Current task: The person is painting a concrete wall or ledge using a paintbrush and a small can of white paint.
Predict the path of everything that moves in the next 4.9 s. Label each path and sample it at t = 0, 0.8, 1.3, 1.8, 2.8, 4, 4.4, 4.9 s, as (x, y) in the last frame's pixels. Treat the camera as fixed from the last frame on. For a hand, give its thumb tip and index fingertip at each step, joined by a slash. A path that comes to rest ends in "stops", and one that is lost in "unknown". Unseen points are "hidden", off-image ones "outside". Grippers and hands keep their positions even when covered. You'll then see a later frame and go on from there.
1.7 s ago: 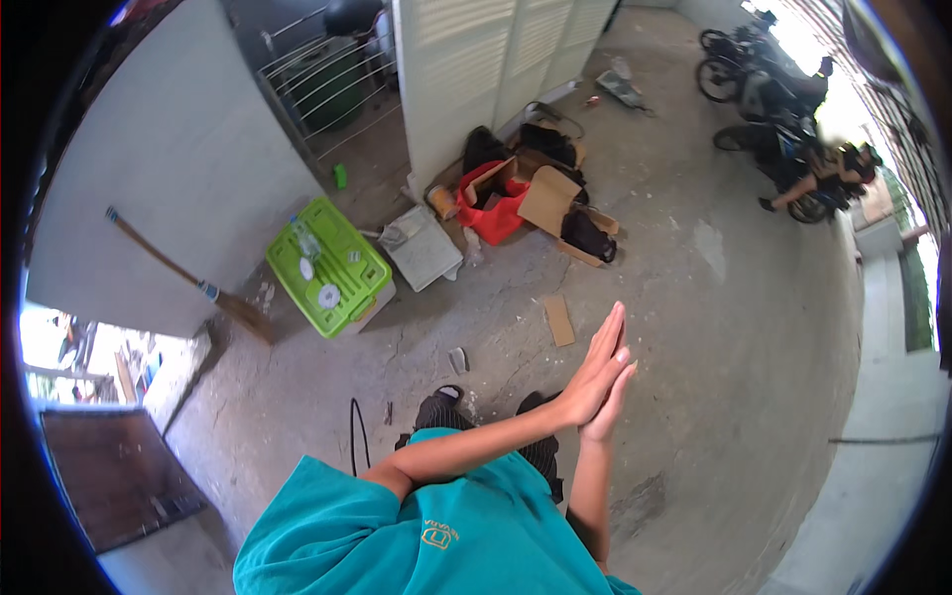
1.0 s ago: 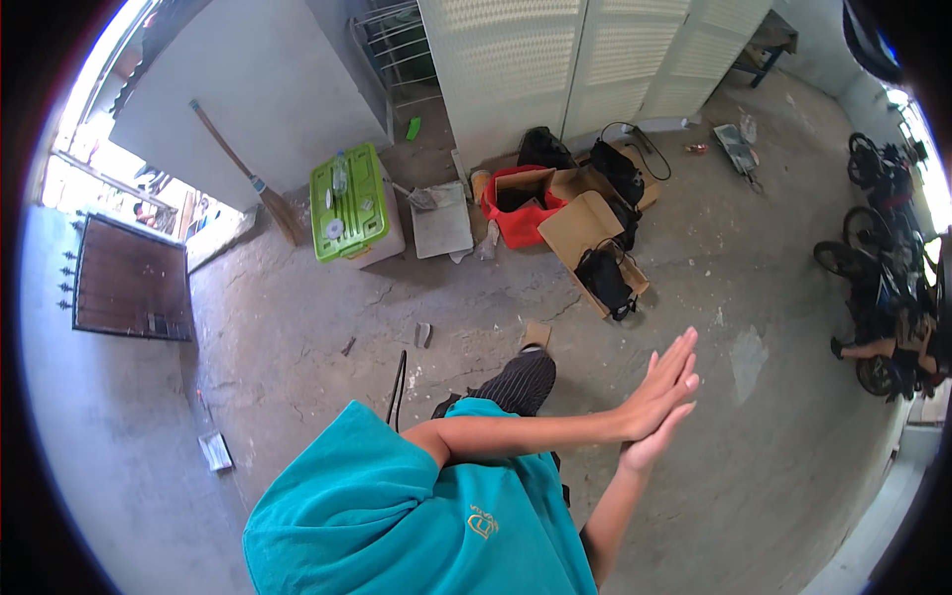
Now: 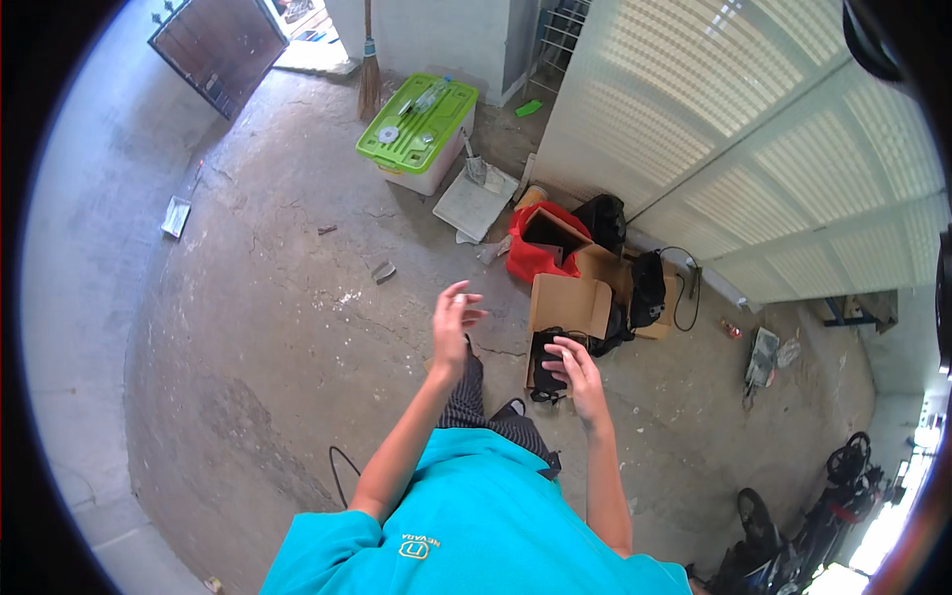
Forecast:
small paint can: (476, 171) (476, 171) (476, 171) (479, 175) (443, 158) (344, 105) (238, 162) (175, 247)
paint-stained flat paintbrush: (469, 150) (469, 150) (469, 150) (472, 153) (450, 142) (345, 77) (226, 138) (121, 238)
left hand: (459, 297)/(467, 285) (321, 193)/(324, 193) (347, 266)/(339, 271) (352, 275)/(339, 282) (432, 188)/(427, 167) (365, 120)/(335, 105) (265, 163)/(232, 164) (198, 243)/(167, 256)
right hand: (568, 353)/(557, 340) (467, 218)/(469, 222) (473, 190)/(487, 183) (475, 178)/(482, 173) (437, 175)/(452, 165) (437, 60)/(415, 60) (259, 99)/(256, 104) (155, 250)/(133, 227)

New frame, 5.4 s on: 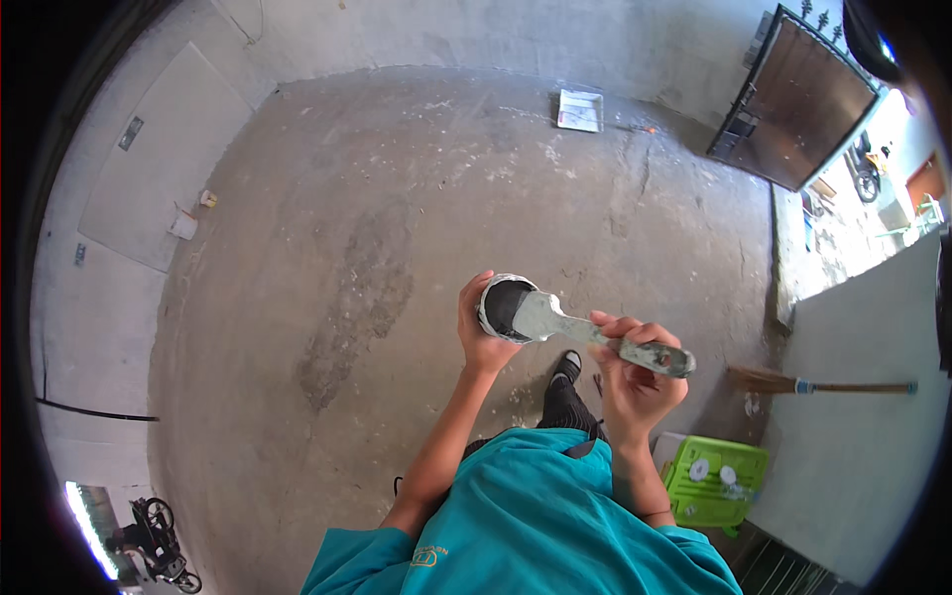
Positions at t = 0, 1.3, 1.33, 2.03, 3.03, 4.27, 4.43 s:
small paint can: (507, 308) (445, 69) (440, 68) (346, 53) (238, 125) (157, 222) (151, 233)
paint-stained flat paintbrush: (588, 330) (494, 32) (490, 30) (373, 25) (243, 92) (156, 195) (152, 207)
left hand: (535, 321)/(490, 280) (463, 72)/(430, 63) (457, 72)/(424, 64) (361, 50)/(332, 56) (249, 119)/(228, 133) (163, 212)/(153, 229) (157, 223)/(147, 240)
right hand: (592, 340)/(625, 327) (536, 10)/(544, 9) (531, 8)/(539, 7) outside/(407, 1) (248, 65)/(256, 65) (155, 170)/(158, 175) (152, 183)/(154, 188)

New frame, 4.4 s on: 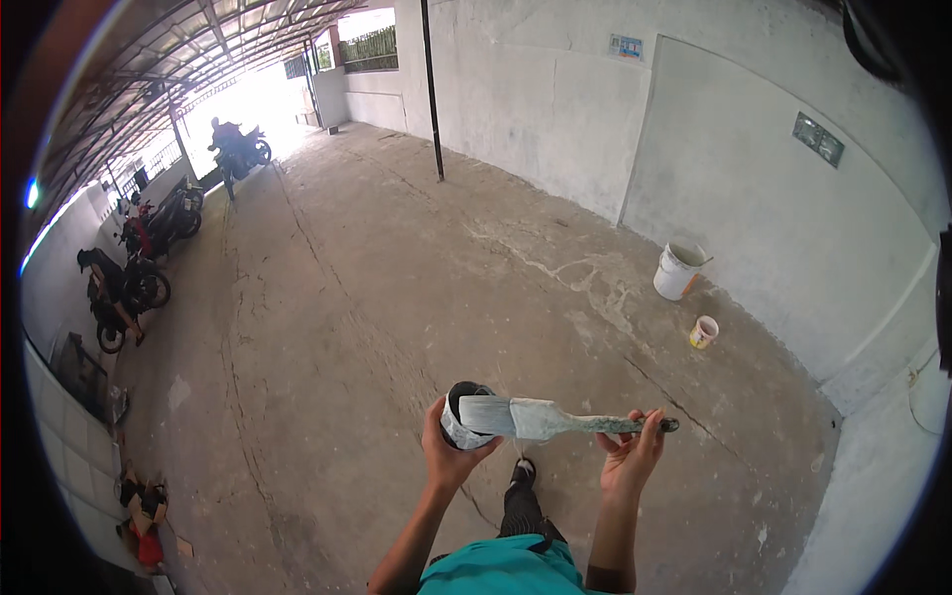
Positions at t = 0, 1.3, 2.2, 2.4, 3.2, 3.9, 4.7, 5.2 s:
small paint can: (469, 416) (449, 175) (413, 132) (406, 127) (373, 112) (362, 109) (333, 108) (328, 107)
paint-stained flat paintbrush: (562, 421) (487, 163) (437, 122) (428, 117) (389, 106) (376, 103) (344, 100) (336, 101)
left hand: (499, 439)/(451, 400) (464, 179)/(441, 170) (423, 133)/(408, 129) (416, 126)/(401, 126) (381, 112)/(369, 111) (367, 109)/(358, 110) (338, 108)/(330, 107) (330, 108)/(324, 107)
right hand: (663, 416)/(647, 416) (530, 148)/(523, 153) (464, 111)/(459, 115) (454, 106)/(450, 110) (408, 97)/(405, 99) (389, 94)/(388, 97) (356, 93)/(354, 96) (346, 93)/(345, 95)

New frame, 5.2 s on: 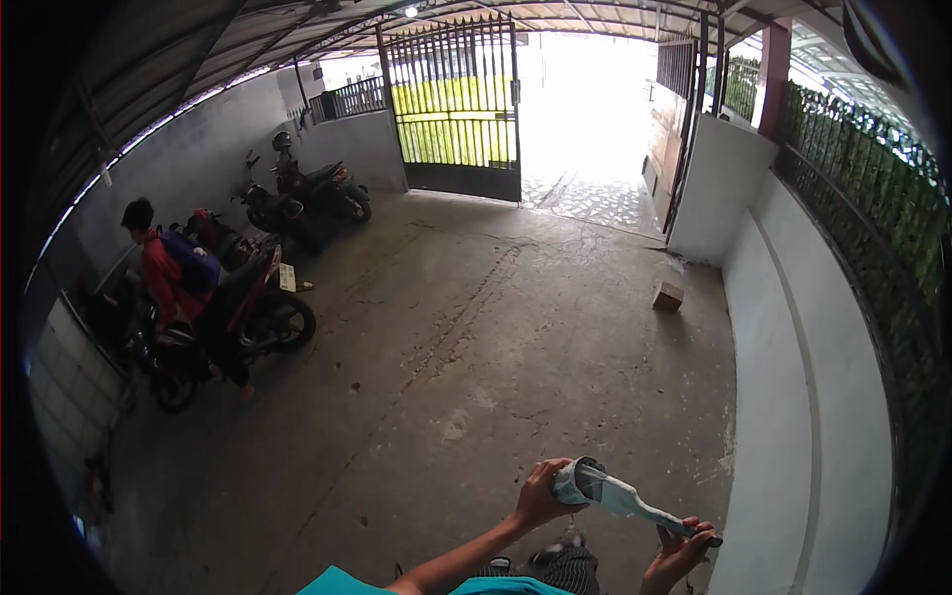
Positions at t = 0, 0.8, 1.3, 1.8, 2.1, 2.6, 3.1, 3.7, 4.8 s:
small paint can: (579, 482) (633, 260) (655, 212) (659, 185) (670, 188) (696, 184) (713, 186) (740, 207) (741, 213)
paint-stained flat paintbrush: (637, 506) (677, 258) (683, 214) (679, 195) (687, 192) (702, 184) (721, 190) (764, 242) (764, 246)
left hand: (585, 499)/(570, 460) (642, 275)/(626, 249) (660, 223)/(652, 201) (661, 195)/(657, 176) (673, 197)/(669, 180) (696, 189)/(696, 179) (711, 191)/(715, 183) (738, 211)/(740, 204) (739, 218)/(742, 212)
right hand: (708, 532)/(698, 524) (713, 273)/(709, 273) (707, 227)/(706, 229) (693, 215)/(691, 208) (699, 208)/(699, 205) (703, 187)/(703, 194) (717, 192)/(718, 198) (758, 242)/(760, 249) (757, 245)/(756, 251)

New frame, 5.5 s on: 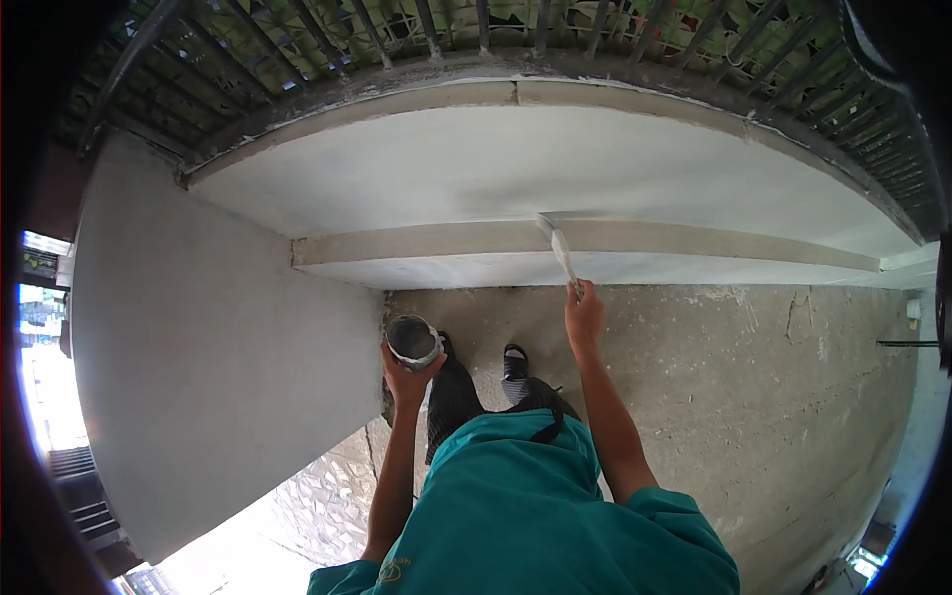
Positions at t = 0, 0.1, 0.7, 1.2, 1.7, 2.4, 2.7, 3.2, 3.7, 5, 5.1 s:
small paint can: (412, 342) (416, 340) (424, 340) (415, 348) (427, 342) (421, 348) (428, 337) (431, 336) (439, 332) (442, 340) (442, 340)
paint-stained flat paintbrush: (561, 253) (577, 257) (510, 256) (496, 246) (541, 273) (569, 260) (630, 268) (578, 256) (645, 268) (626, 259) (598, 249)
left hand: (443, 357)/(394, 332) (445, 355)/(397, 329) (454, 357)/(406, 331) (446, 362)/(396, 339) (456, 357)/(408, 332) (450, 362)/(400, 339) (457, 356)/(413, 327) (459, 354)/(418, 326) (462, 352)/(427, 320) (469, 358)/(426, 328) (470, 359)/(425, 328)
right hand: (569, 286)/(577, 284) (579, 293)/(587, 292) (504, 300)/(515, 289) (514, 282)/(523, 274) (555, 305)/(563, 300) (585, 297)/(589, 290) (618, 303)/(626, 301) (567, 300)/(577, 291) (617, 298)/(629, 295) (605, 295)/(617, 290) (576, 289)/(588, 283)

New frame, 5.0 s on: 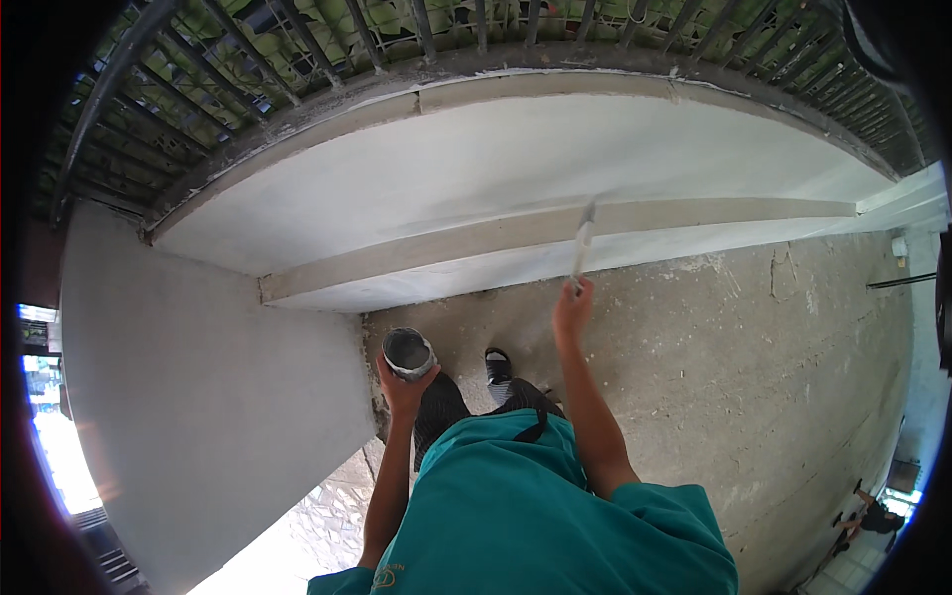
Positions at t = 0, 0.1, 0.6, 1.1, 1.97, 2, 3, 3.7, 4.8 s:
small paint can: (408, 354) (407, 354) (394, 364) (398, 359) (414, 350) (417, 349) (414, 348) (401, 369) (303, 426)
paint-stained flat paintbrush: (582, 245) (550, 240) (496, 253) (566, 240) (644, 238) (638, 234) (633, 235) (482, 303) (319, 324)
left hand: (437, 368)/(391, 345) (436, 369)/(390, 345) (424, 376)/(375, 356) (429, 374)/(380, 350) (440, 369)/(398, 340) (442, 368)/(401, 339) (441, 365)/(396, 336) (433, 378)/(384, 363) (325, 432)/(294, 422)
right hand: (565, 285)/(577, 278) (535, 284)/(546, 276) (515, 291)/(522, 281) (549, 276)/(560, 273) (635, 263)/(640, 266) (626, 263)/(630, 266) (622, 267)/(628, 269) (509, 334)/(514, 332) (329, 346)/(334, 344)

